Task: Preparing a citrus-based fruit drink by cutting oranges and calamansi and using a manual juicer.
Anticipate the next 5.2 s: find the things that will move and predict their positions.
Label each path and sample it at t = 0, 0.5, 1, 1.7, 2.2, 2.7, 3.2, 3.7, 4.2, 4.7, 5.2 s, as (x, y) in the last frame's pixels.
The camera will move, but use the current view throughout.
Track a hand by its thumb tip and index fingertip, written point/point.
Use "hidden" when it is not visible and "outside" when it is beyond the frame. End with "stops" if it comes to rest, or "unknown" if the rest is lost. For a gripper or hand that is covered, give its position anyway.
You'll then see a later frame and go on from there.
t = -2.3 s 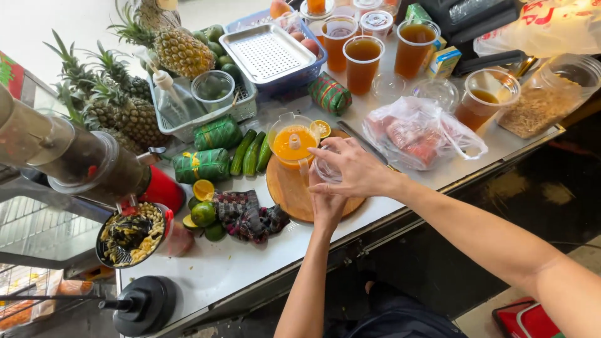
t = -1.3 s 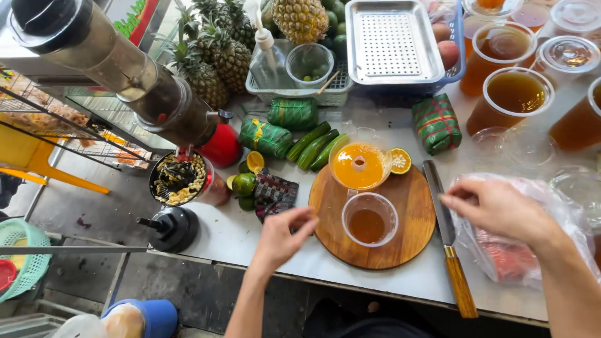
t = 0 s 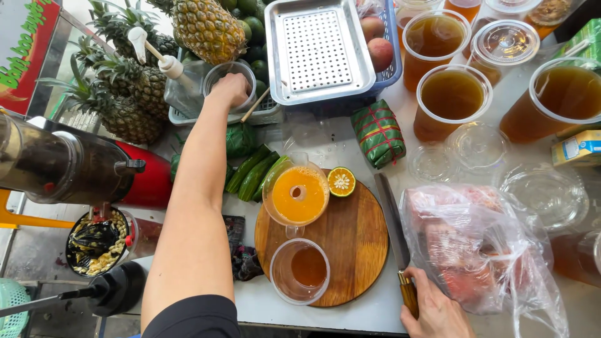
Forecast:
long knife with wooden handle: (401, 255) (411, 266) outside outside outside outside outside outside outside outside (184, 325)
small green calamansi: hidden (187, 157) hidden hidden hidden hidden (234, 302) (206, 292) (213, 283) (212, 287) (205, 303)
small green calamansi: hidden (197, 131) (209, 294) (224, 277) (225, 270) (225, 277) (264, 279) stops
left hand: (242, 98)/(245, 98) (173, 145)/(190, 137) (181, 310)/(185, 291) (199, 313)/(198, 292) (202, 305)/(200, 284) (201, 313)/(200, 293) (244, 303)/(239, 282) (204, 305)/(206, 282) (205, 298)/(203, 279) (204, 301)/(200, 282) (197, 317)/(198, 291)
right hand: (409, 312)/(410, 271) (420, 321)/(436, 273) outside outside outside outside outside outside outside outside outside

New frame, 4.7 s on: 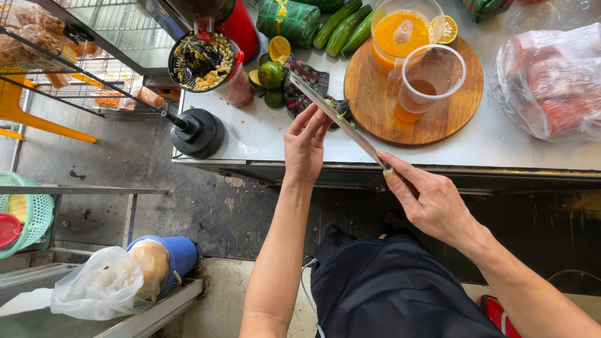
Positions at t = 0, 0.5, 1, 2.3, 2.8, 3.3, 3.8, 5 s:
long knife with wooden handle: (349, 131) (337, 99) (501, 83) (485, 114) stops
small green calamansi: (328, 104) (326, 114) (389, 91) (278, 77) hidden hidden hidden (452, 112)
black juicer reamer top with seeds: (202, 62) (202, 62) (202, 62) (200, 64) (196, 72) (202, 65) (258, 138) (256, 136)
small red mesh strainer: (239, 60) (239, 60) (239, 60) (239, 60) (239, 60) (239, 60) (239, 60) (427, 60)
left hand: (320, 116)/(314, 102) (320, 123)/(315, 106) (390, 97)/(384, 85) (179, 89)/(186, 85) (175, 99)/(189, 96) (165, 92)/(179, 87) (233, 157)/(239, 152) (398, 88)/(406, 108)
right hand: (389, 178)/(378, 153) (369, 146)/(359, 124) (498, 131)/(504, 112) (275, 60)/(267, 68) (240, 50)/(255, 63) (262, 50)/(269, 70) (264, 47)/(269, 67) (466, 106)/(458, 101)

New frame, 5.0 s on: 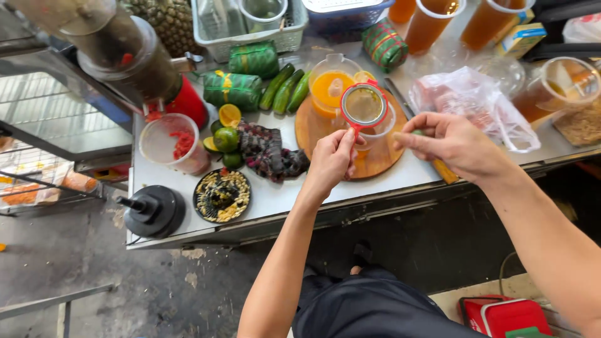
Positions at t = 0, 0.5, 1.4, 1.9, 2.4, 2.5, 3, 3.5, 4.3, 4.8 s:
small green calamansi: (398, 143) (387, 99) (365, 106) (365, 110) (367, 107) (368, 105) (371, 106) (368, 109) (367, 101) hidden
small red mesh strainer: (363, 105) (366, 112) (366, 115) (364, 116) (365, 115) (367, 115) (368, 115) (365, 119) (364, 114) (363, 113)
right hand: (408, 136)/(400, 134) (392, 106)/(385, 91) (365, 112)/(368, 101) (367, 114)/(385, 107) (369, 108)/(390, 107) (371, 105)/(392, 103) (378, 115)/(368, 109) (371, 117)/(374, 104) (359, 107)/(383, 109) (377, 101)/(398, 114)

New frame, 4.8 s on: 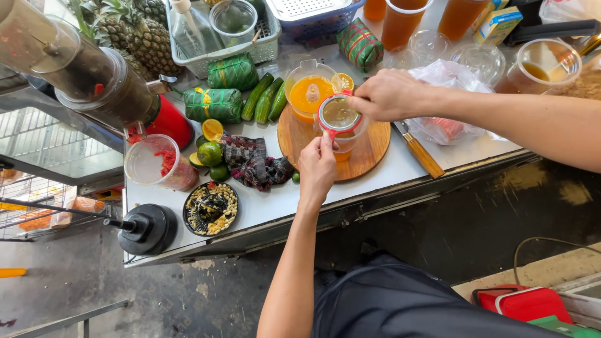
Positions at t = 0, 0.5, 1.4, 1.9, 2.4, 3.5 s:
small green calamansi: (296, 177) (310, 167) (351, 139) (341, 107) (345, 103) hidden
right hand: (347, 102)/(371, 112) (361, 171)/(367, 184) (350, 152)/(346, 135) (340, 110)/(350, 107) (339, 106)/(363, 105) (364, 149)/(366, 110)

